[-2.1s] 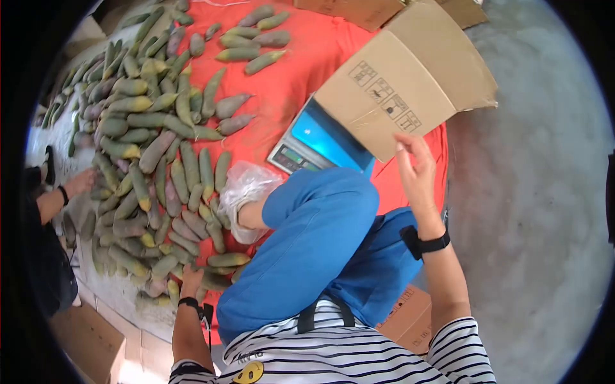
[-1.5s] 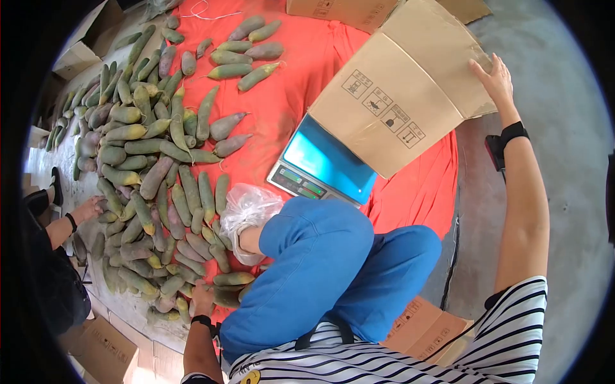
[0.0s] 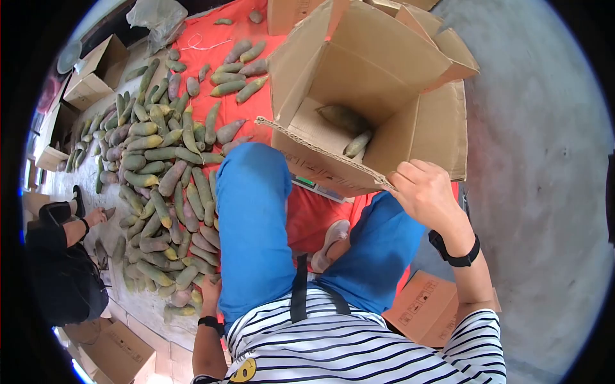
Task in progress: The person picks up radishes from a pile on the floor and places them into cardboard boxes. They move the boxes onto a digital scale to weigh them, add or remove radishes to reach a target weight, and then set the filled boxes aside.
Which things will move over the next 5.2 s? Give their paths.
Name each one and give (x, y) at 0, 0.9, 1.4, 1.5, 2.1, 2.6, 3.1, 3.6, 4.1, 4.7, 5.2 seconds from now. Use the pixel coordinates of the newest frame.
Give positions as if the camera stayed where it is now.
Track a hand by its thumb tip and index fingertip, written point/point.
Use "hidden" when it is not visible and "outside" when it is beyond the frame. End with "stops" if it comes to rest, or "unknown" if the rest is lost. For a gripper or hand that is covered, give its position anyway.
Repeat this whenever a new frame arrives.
open cardboard box: (365, 110) (369, 116) (362, 117) (357, 117) (347, 121) (351, 120) (345, 124) (346, 117) (348, 115) (339, 117) (344, 109)
pair of green radishes: hidden hidden hidden hidden (154, 273) (154, 273) (154, 273) (154, 273) (158, 239) (173, 242) (174, 239)
left hand: (223, 278)/(212, 274) (331, 137)/(321, 114) (213, 268)/(205, 261) (217, 292)/(211, 291) (231, 313)/(225, 306) (223, 303)/(222, 300) (192, 284)/(182, 276) (193, 278)/(184, 272) (146, 231)/(148, 236) (179, 244)/(165, 241) (182, 243)/(166, 238)
right hand: (395, 188)/(398, 184) (393, 208)/(389, 193) (395, 194)/(396, 184) (394, 192)/(395, 183) (399, 173)/(405, 166) (394, 169)/(405, 162) (398, 162)/(408, 153) (397, 161)/(409, 150) (403, 158)/(414, 150) (395, 162)/(401, 157) (381, 175)/(389, 173)

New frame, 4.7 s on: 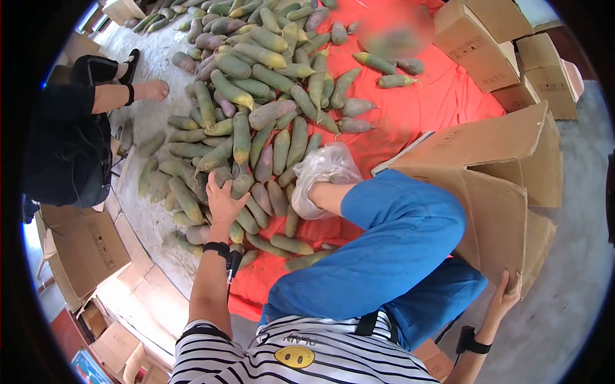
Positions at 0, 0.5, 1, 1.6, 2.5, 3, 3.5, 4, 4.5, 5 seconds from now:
open cardboard box: (480, 192) (481, 189) (483, 184) (499, 180) (501, 183) (497, 186) (482, 190) stops
pair of green radishes: (231, 180) (232, 176) (266, 171) (543, 277) hidden hidden hidden hidden hidden hidden
green radish with yellow tip: (241, 138) (241, 138) (241, 138) (241, 138) (241, 138) (241, 138) (241, 138) (242, 124) (241, 117) (242, 114)
left hand: (246, 194)/(230, 181) (250, 194)/(232, 178) (306, 205)/(268, 165) (523, 276)/(534, 250) (504, 248)/(507, 223) (511, 231)/(513, 208) (515, 210)/(511, 185) (265, 150)/(251, 130) (265, 130)/(248, 114) (264, 133)/(246, 116)
right hand: (507, 272)/(510, 269) (497, 277)/(502, 278) (489, 284)/(500, 281) (484, 291)/(490, 284) (472, 298)/(482, 284) (474, 301)/(486, 287) (478, 293)/(499, 272) (428, 218)/(429, 205) (423, 209)/(420, 198) (412, 191)/(407, 180)

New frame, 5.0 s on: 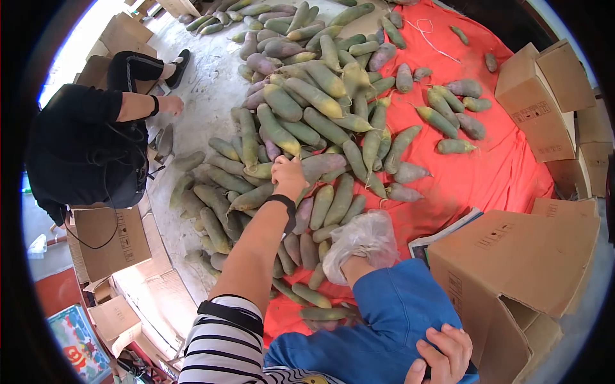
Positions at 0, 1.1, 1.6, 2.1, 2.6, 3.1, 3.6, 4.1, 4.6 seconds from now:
thick purplish radish: (322, 167) (322, 167) (322, 167) (322, 167) (323, 196) (308, 233) (578, 331) hidden hidden
green radish with yellow tip: (284, 168) (296, 183) (296, 183) hidden hidden hidden hidden hidden hidden
left hand: (307, 186)/(290, 162) (247, 48)/(225, 31) (299, 154)/(284, 131) (306, 186)/(298, 160) (318, 213)/(303, 191) (300, 248)/(285, 226) unknown
right hand: (423, 360)/(425, 344) (426, 363)/(427, 348) (422, 364)/(423, 347) (423, 365)/(425, 348) (432, 367)/(433, 351) (435, 369)/(445, 359) (445, 379)/(457, 375) (439, 376)/(463, 355) (460, 372)/(473, 355)

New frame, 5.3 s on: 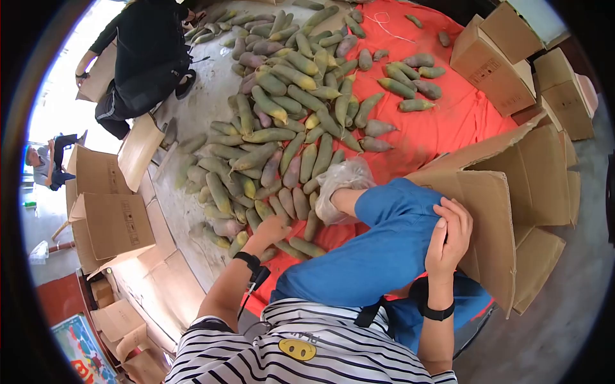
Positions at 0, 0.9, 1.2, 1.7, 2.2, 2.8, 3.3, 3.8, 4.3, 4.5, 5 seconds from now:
large green radish: (217, 170) (217, 170) (216, 169) (219, 171) (240, 198) (298, 175) (579, 162) hidden hidden hidden hidden
left hand: (291, 230)/(283, 222) (241, 185)/(229, 192) (241, 188)/(234, 194) (242, 184)/(230, 191) (263, 201)/(252, 208) (308, 186)/(299, 174) (554, 225)/(568, 184) (519, 275)/(525, 245) (493, 292)/(528, 274) (460, 274)/(491, 252) (434, 257)/(449, 200)
right hand: (443, 220)/(438, 208) (430, 210)/(426, 200) (429, 209)/(425, 201) (427, 207)/(423, 200) (428, 208)/(423, 200) (435, 215)/(436, 207) (447, 227)/(452, 220) (444, 228)/(454, 214) (459, 235)/(456, 219) (448, 230)/(449, 216) (432, 213)/(433, 197)

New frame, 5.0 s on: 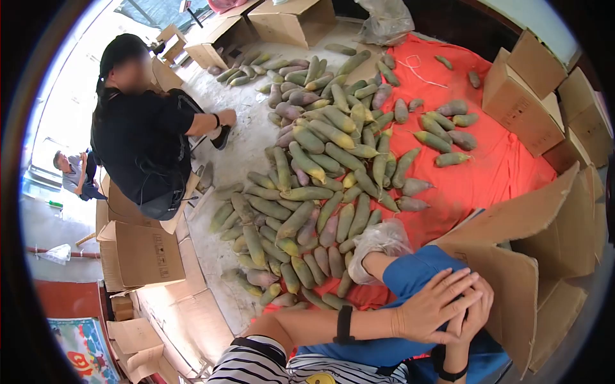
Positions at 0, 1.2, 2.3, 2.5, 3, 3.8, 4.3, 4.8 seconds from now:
pair of green radishes: hidden (303, 212) (329, 215) (342, 242) (605, 259) hidden hidden hidden
pair of green radishes: hidden hidden hidden hidden hidden (253, 244) (252, 239) (285, 228)
left hand: (456, 340)/(477, 289) (303, 225)/(290, 211) (332, 241)/(321, 224) (346, 264)/(331, 249) (567, 317)/(597, 260) (285, 255)/(271, 244) (265, 248)/(252, 251) (290, 225)/(291, 236)

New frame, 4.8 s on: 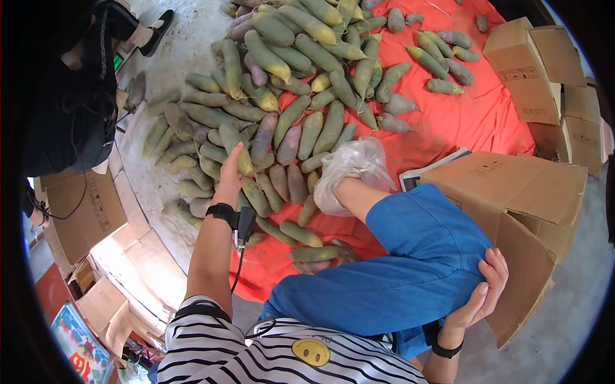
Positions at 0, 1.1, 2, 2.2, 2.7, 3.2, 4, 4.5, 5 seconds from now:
pair of green radishes: (234, 146) (383, 187) hidden hidden hidden hidden hidden hidden hidden
left hand: (241, 140)/(240, 153) (357, 229)/(352, 196) (484, 325)/(503, 312) (471, 327)/(492, 318) (465, 320)/(479, 310) (465, 312)/(478, 305) (469, 297)/(480, 289) (464, 308)/(474, 299) (460, 311)/(469, 304)
right hand: (486, 285)/(481, 264) (484, 282)/(492, 272) (479, 289)/(500, 276) (478, 308)/(507, 284) (435, 320)/(460, 304) (405, 310)/(406, 303) (456, 345)/(460, 339) (404, 335)/(402, 333) (413, 319)/(410, 319)

